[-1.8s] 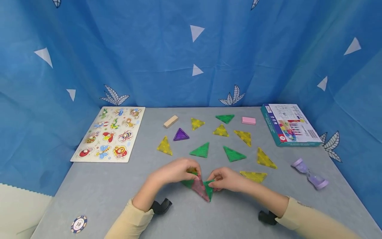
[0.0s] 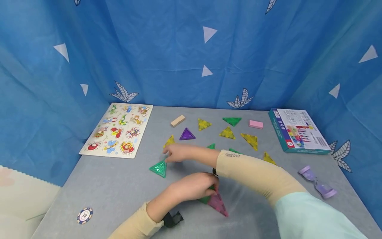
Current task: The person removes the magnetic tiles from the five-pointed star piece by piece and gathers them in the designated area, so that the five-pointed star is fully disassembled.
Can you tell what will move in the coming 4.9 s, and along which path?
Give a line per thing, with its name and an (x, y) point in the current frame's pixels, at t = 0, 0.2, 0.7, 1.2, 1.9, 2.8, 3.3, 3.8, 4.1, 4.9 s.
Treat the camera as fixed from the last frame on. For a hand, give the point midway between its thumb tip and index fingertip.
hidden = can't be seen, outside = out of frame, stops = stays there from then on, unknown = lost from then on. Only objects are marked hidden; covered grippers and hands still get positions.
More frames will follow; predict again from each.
pink triangle tile: (217, 203) (216, 202) (215, 191) (211, 189) (219, 170) (216, 176) (220, 177) stops
green right triangle tile: (205, 199) (203, 197) (198, 193) (197, 193) (196, 195) (196, 195) (198, 197) (213, 197) (205, 175) (188, 180)
yellow triangle tile: hidden hidden (188, 191) (188, 189) (187, 191) (187, 191) (189, 192) (191, 202) (188, 210) (189, 213)
purple triangle tile: hidden hidden hidden hidden hidden hidden hidden (199, 202) (196, 209) (198, 211)
left hand: (216, 196) (215, 195) (209, 188) (201, 187) (199, 188) (198, 188) (196, 191) (187, 200) (185, 211) (186, 214)
right hand: (163, 159) (176, 155) (216, 185) (217, 193) (225, 170) (213, 171) (204, 196) (218, 193) (208, 173) (192, 176)

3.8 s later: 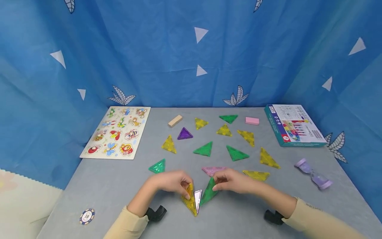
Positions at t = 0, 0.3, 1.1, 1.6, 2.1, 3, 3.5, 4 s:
green right triangle tile: (209, 191) (201, 171) (184, 177) stops
yellow triangle tile: (190, 199) (187, 206) (188, 209) (196, 208) (188, 174) (171, 195) (163, 199) (164, 198)
purple triangle tile: (198, 199) (195, 206) (196, 207) (201, 206) (198, 184) (232, 189) (237, 193) (232, 190)
left hand: (186, 197) (184, 207) (185, 210) (194, 211) (185, 178) (165, 192) (158, 196) (157, 201)
right hand: (216, 189) (205, 170) (191, 173) (191, 199) (201, 182) (234, 187) (238, 190) (236, 191)

